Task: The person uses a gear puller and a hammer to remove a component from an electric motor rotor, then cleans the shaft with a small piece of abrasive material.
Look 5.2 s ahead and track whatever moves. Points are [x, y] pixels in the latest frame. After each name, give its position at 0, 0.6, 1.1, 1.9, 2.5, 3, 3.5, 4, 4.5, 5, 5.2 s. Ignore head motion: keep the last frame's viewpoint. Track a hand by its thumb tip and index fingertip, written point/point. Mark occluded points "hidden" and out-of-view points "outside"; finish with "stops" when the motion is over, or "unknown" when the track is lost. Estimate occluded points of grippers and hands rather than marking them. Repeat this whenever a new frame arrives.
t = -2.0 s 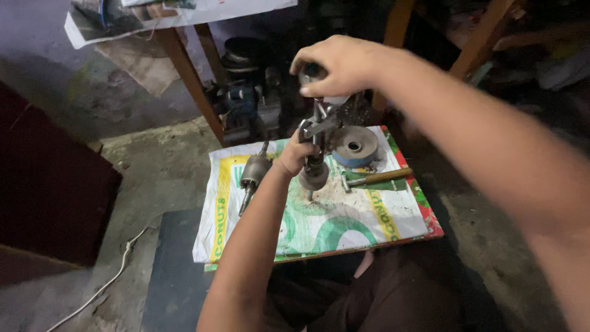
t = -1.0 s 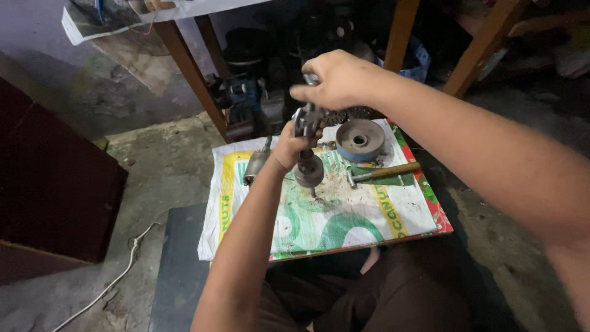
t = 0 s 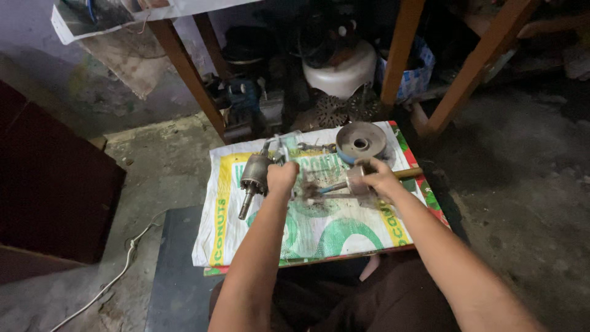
metal two-jaw gear puller: [289, 166] [292, 172] [291, 176] [283, 169] [283, 169] [284, 171] [287, 172] [218, 154] [190, 225] [165, 290] [165, 290]
motor rotor with blue-banded shaft: [360, 180] [348, 177] [319, 188] [313, 186] [319, 193] [326, 189] [326, 189] [326, 189] [326, 189] [329, 195] [315, 198]
small metal ball bearing: hidden hidden hidden [327, 178] [349, 182] [349, 186] [351, 186] [350, 183] [348, 182] [345, 183] [346, 177]
left hand: [294, 167]/[284, 171] [298, 200]/[290, 177] [281, 201]/[285, 197] [306, 184]/[302, 175] [315, 209]/[314, 180] [311, 204]/[278, 173] [300, 199]/[275, 177] [222, 179]/[202, 160] [229, 178]/[207, 156] [322, 212]/[332, 182] [326, 190]/[319, 182]
right hand: [355, 181]/[356, 165] [345, 186]/[353, 167] [316, 210]/[323, 169] [314, 186]/[319, 166] [346, 189]/[345, 177] [345, 191]/[344, 182] [347, 190]/[347, 181] [347, 187]/[347, 180] [344, 187]/[346, 176] stops

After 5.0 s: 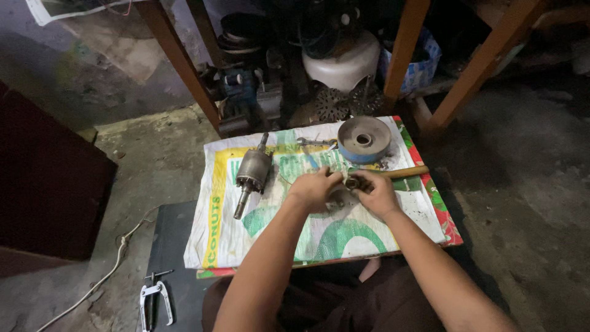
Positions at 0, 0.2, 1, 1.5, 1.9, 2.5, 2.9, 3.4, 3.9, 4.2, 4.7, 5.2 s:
motor rotor with blue-banded shaft: [336, 195] [321, 198] [314, 200] stops
small metal ball bearing: [352, 182] [353, 175] [328, 175] [326, 172] [327, 173] [327, 173] [324, 178] [339, 168] [335, 170] [331, 171] stops
left hand: [328, 212]/[338, 181] [332, 189]/[324, 180] [322, 172]/[323, 169] [323, 177]/[322, 173] [321, 182]/[320, 162] [323, 182]/[324, 168] [316, 176]/[316, 174] [319, 178]/[321, 160] [337, 184]/[336, 164] [340, 186]/[330, 170] [334, 189]/[335, 170] [335, 189]/[332, 171]
right hand: [352, 191]/[352, 174] [352, 186]/[354, 169] [333, 176]/[333, 165] [332, 172]/[330, 163] [338, 177]/[331, 172] [334, 178]/[330, 166] [326, 187]/[320, 170] [338, 172]/[339, 160] [338, 172]/[348, 161] stops

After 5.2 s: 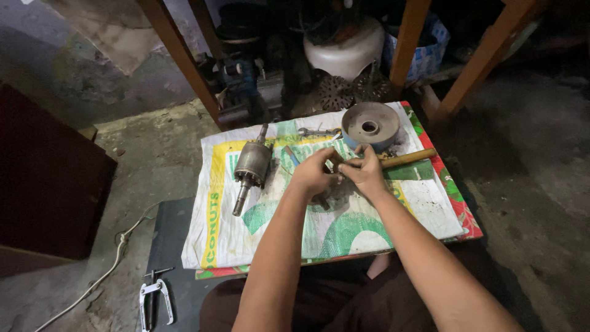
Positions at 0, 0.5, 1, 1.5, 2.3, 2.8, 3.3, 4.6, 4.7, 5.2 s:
motor rotor with blue-banded shaft: [318, 197] [318, 197] [318, 197] [318, 184] [338, 186] [328, 187] [326, 186] [315, 178] stops
small metal ball bearing: [334, 165] [333, 166] [332, 164] [337, 154] [347, 134] [350, 123] [345, 142] [323, 162] stops
left hand: [341, 181]/[338, 163] [337, 178]/[342, 160] [340, 175]/[335, 159] [294, 150]/[290, 155] [345, 139]/[347, 133] [356, 120]/[350, 131] [358, 136]/[353, 133] [327, 171]/[323, 164] [326, 173]/[322, 168] [319, 175]/[318, 163]
right hand: [341, 166]/[355, 150] [341, 167]/[353, 154] [340, 166]/[349, 152] [321, 189]/[328, 171] [322, 201]/[330, 176] [320, 202]/[327, 175] [320, 201]/[328, 169] [331, 170]/[318, 145] [329, 168]/[319, 145] [310, 168]/[319, 151]

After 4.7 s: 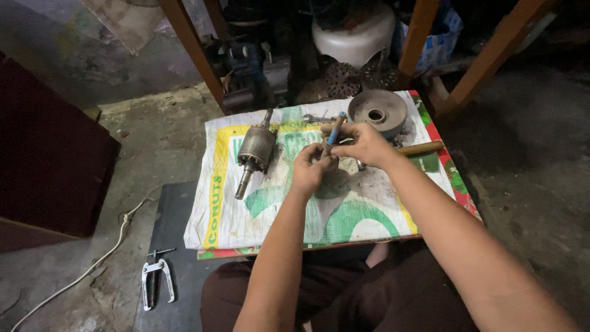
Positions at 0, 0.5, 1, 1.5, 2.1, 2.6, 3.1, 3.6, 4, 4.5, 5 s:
motor rotor with blue-banded shaft: [322, 162] [321, 161] [323, 161] [320, 161] [320, 162] [319, 159] [319, 152] [316, 149] [314, 151] [317, 155] [310, 160]
small metal ball bearing: [328, 148] [325, 146] [327, 146] [323, 146] [322, 146] [320, 144] [320, 143] [316, 139] [314, 139] [311, 141] [290, 146]
left hand: [331, 160]/[328, 155] [324, 161]/[323, 149] [327, 161]/[325, 155] [323, 161]/[322, 154] [322, 162]/[322, 153] [322, 159]/[321, 151] [315, 151]/[318, 138] [317, 146]/[316, 143] [317, 147]/[318, 142] [324, 146]/[317, 142] [307, 149]/[298, 147]
right hand: [335, 153]/[325, 131] [316, 153]/[325, 136] [321, 155]/[320, 132] [316, 154]/[314, 129] [314, 152]/[321, 131] [316, 154]/[324, 135] [308, 153]/[326, 139] [303, 149]/[323, 134] [302, 149]/[316, 136] [326, 154]/[327, 133] [305, 179]/[311, 147]

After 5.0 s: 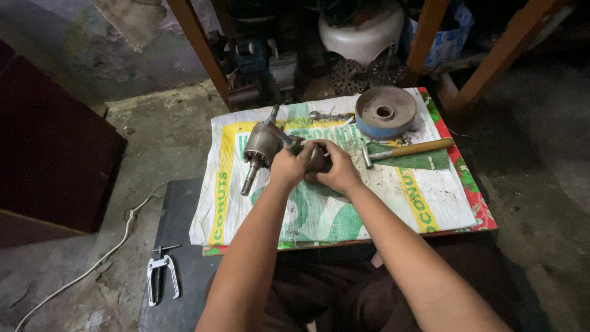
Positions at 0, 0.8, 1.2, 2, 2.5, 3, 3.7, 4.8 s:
motor rotor with blue-banded shaft: [313, 158] [324, 157] [322, 158] [324, 155] stops
small metal ball bearing: [294, 144] [321, 142] [320, 139] [321, 140] [314, 142] [317, 140] [316, 138] [320, 140]
left hand: [311, 146]/[302, 144] [328, 139]/[322, 124] [323, 144]/[317, 119] [324, 149]/[318, 124] [335, 135]/[314, 139] [336, 141]/[325, 136] [335, 140]/[322, 142] [338, 143]/[321, 129]
right hand: [308, 177]/[315, 144] [324, 152]/[323, 137] [309, 176]/[323, 138] [311, 173]/[323, 137] [315, 165]/[318, 146] [310, 167]/[319, 144] [311, 175]/[326, 143] [332, 141]/[323, 136]

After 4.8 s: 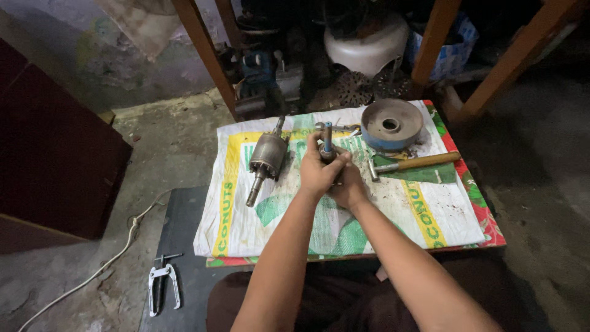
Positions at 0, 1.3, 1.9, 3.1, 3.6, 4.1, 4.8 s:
left hand: [345, 156]/[328, 142] [345, 170]/[328, 144] stops
right hand: [338, 154]/[329, 148] [334, 171]/[338, 147] [319, 153]/[317, 134] [326, 157]/[328, 132] [324, 155]/[326, 134] stops

